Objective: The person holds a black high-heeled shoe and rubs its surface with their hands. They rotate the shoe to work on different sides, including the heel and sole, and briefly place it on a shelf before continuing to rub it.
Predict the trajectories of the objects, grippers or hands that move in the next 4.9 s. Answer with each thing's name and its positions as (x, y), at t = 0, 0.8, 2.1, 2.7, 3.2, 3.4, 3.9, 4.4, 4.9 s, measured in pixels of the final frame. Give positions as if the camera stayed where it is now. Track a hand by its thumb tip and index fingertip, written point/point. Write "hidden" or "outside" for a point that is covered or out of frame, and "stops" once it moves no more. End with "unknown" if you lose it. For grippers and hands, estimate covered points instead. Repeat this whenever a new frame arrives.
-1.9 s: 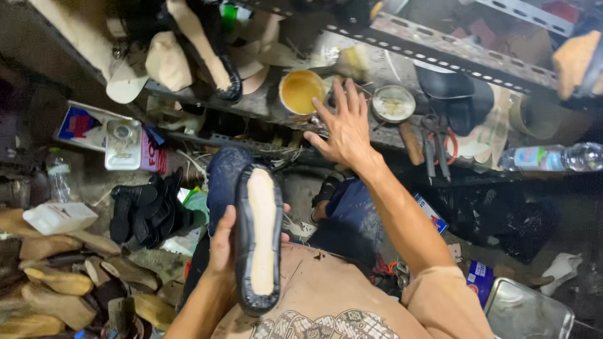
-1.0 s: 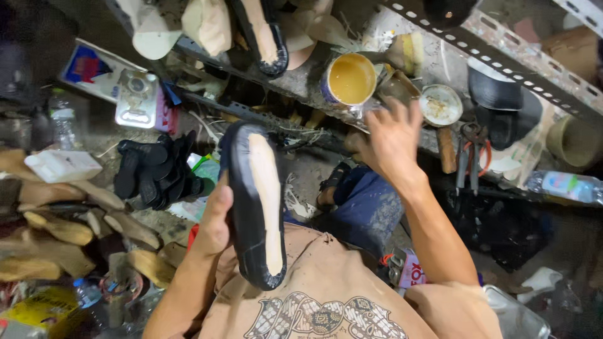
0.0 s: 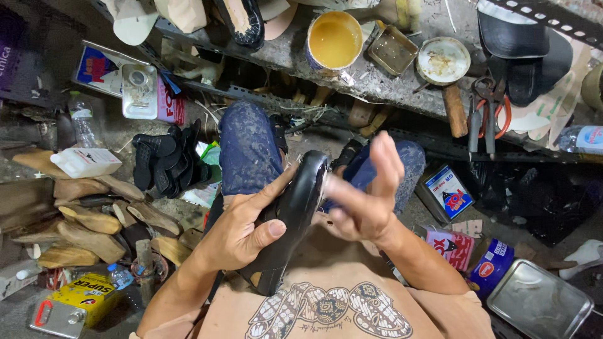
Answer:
black leather shoe on a wooden last: (290, 220) (289, 218) (290, 225) (286, 225) (281, 223) (281, 222) (278, 224) (270, 221) (253, 211)
left hand: (282, 230)/(296, 172) (281, 225)/(297, 165) (282, 204)/(306, 158) (277, 201)/(299, 160) (274, 198)/(293, 158) (272, 199)/(293, 157) (271, 209)/(287, 159) (260, 202)/(279, 158) (224, 182)/(251, 165)
right hand: (335, 225)/(321, 194) (332, 242)/(311, 209) (334, 217)/(318, 178) (330, 215)/(312, 171) (319, 244)/(302, 214) (325, 245)/(305, 212) (333, 204)/(311, 163) (323, 172)/(302, 142) (323, 87)/(335, 38)

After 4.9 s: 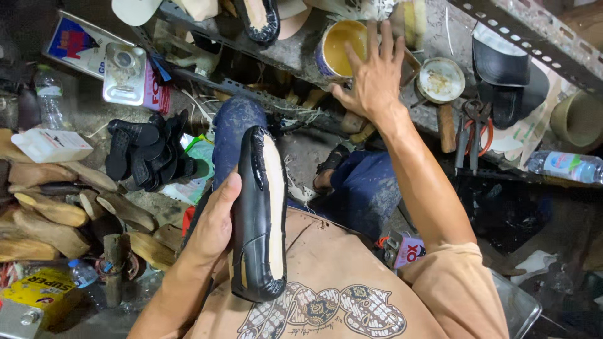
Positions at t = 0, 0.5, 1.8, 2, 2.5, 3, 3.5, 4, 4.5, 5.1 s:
black leather shoe on a wooden last: (260, 213) (257, 219) (275, 232) (273, 232) (273, 233) (275, 234) (279, 233) (280, 233) (276, 234) (270, 228)
left hand: (234, 181)/(258, 165) (243, 190)/(257, 153) (264, 206)/(270, 164) (262, 205)/(270, 164) (264, 207)/(271, 165) (270, 208)/(277, 165) (273, 207)/(282, 162) (275, 208)/(282, 162) (270, 205)/(279, 167) (256, 199)/(267, 163)
right hand: (331, 91)/(346, 45) (335, 191)/(329, 159) (312, 296)/(294, 259) (310, 306)/(288, 270) (316, 276)/(292, 245) (322, 256)/(303, 224) (334, 240)/(306, 207) (338, 218)/(309, 182) (317, 215)/(321, 197) (342, 231)/(373, 186)

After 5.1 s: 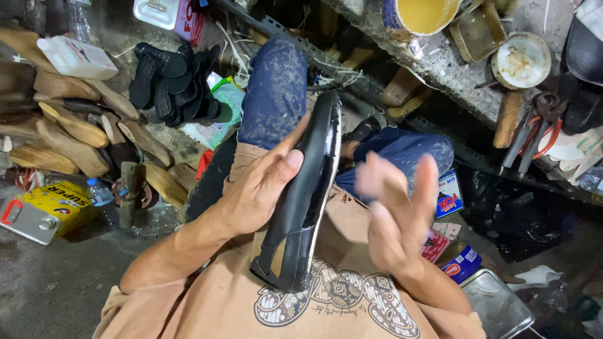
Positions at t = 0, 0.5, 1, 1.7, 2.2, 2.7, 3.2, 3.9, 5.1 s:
black leather shoe on a wooden last: (304, 192) (298, 190) (282, 175) (307, 195) (301, 193) (297, 192) (297, 193) (303, 194) (286, 162)
left hand: (297, 158)/(312, 119) (283, 150)/(298, 118) (261, 135)/(279, 106) (302, 157)/(320, 116) (298, 155)/(314, 114) (293, 157)/(308, 114) (296, 158)/(311, 114) (302, 163)/(315, 117) (271, 136)/(281, 101)
right hand: (378, 211)/(431, 170) (411, 85)/(453, 43) (417, 43)/(448, 15) (348, 223)/(340, 177) (330, 278)/(311, 233) (331, 272)/(308, 232) (333, 260)/(315, 219) (351, 218)/(330, 184) (391, 40)/outside

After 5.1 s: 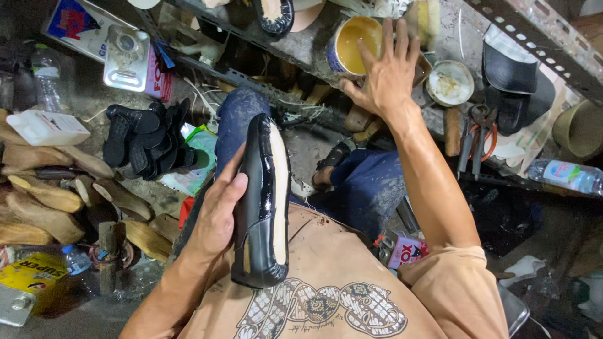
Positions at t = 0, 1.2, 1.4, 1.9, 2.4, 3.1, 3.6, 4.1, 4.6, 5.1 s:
black leather shoe on a wooden last: (261, 202) (299, 203) (301, 205) (295, 202) (292, 203) (290, 199) (290, 199) (291, 215) stops
left hand: (243, 181)/(249, 148) (294, 187)/(294, 138) (298, 190)/(300, 140) (292, 187)/(294, 138) (293, 188)/(294, 138) (289, 173)/(291, 133) (288, 164)/(290, 139) (292, 178)/(297, 169) (292, 185)/(304, 189) (289, 184)/(299, 190)
right hand: (337, 83)/(358, 42) (339, 270)/(323, 232) (335, 281)/(314, 248) (328, 277)/(310, 238) (323, 286)/(304, 255) (317, 293)/(308, 282) (322, 288)/(307, 255) (321, 280)/(304, 237) (315, 286)/(297, 248) (319, 289)/(303, 260)

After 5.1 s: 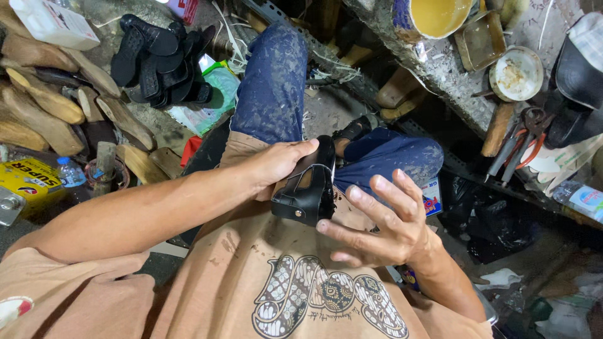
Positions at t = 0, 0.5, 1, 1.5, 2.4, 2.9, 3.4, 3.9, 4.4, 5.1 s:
black leather shoe on a wooden last: (307, 183) (305, 177) (306, 171) (308, 161) (318, 158) (318, 160) (304, 126) (295, 125) (310, 120) (346, 167)
left hand: (318, 146)/(324, 155) (314, 140)/(313, 135) (314, 131)/(314, 119) (313, 126)/(312, 100) (321, 135)/(324, 90) (322, 140)/(328, 92) (269, 97)/(302, 89) (286, 75)/(324, 106) (287, 109)/(293, 75) (333, 177)/(330, 124)
right hand: (335, 264)/(324, 231) (343, 265)/(321, 226) (347, 255)/(325, 214) (352, 262)/(330, 217) (351, 255)/(325, 211) (354, 241)/(334, 198) (430, 90)/(436, 69) (397, 35)/outside (433, 127)/(447, 88) (407, 224)/(414, 178)

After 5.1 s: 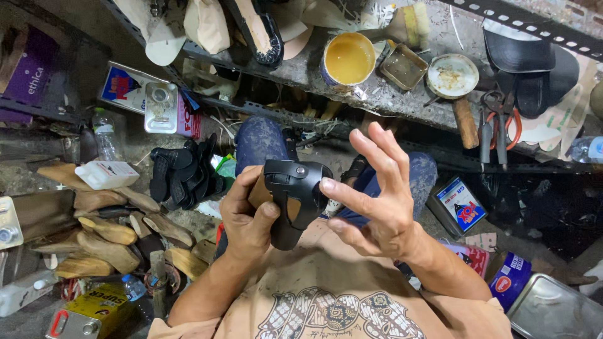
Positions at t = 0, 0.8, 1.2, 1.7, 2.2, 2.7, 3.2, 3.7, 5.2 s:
black leather shoe on a wooden last: (289, 202) (291, 192) (288, 189) (286, 188) (284, 187) (283, 189) (285, 191) (288, 194) (280, 190)
left hand: (273, 211)/(274, 176) (273, 168)/(288, 158) (272, 165)/(284, 153) (272, 164)/(283, 152) (269, 167)/(279, 153) (267, 169)/(278, 154) (266, 180)/(273, 156) (267, 193)/(271, 165) (260, 159)/(283, 154)
right hand: (336, 227)/(325, 192) (324, 212)/(311, 189) (316, 206)/(312, 187) (307, 225)/(302, 195) (315, 222)/(306, 190) (319, 212)/(308, 182) (330, 218)/(319, 181) (341, 230)/(325, 194) (312, 188)/(302, 148)

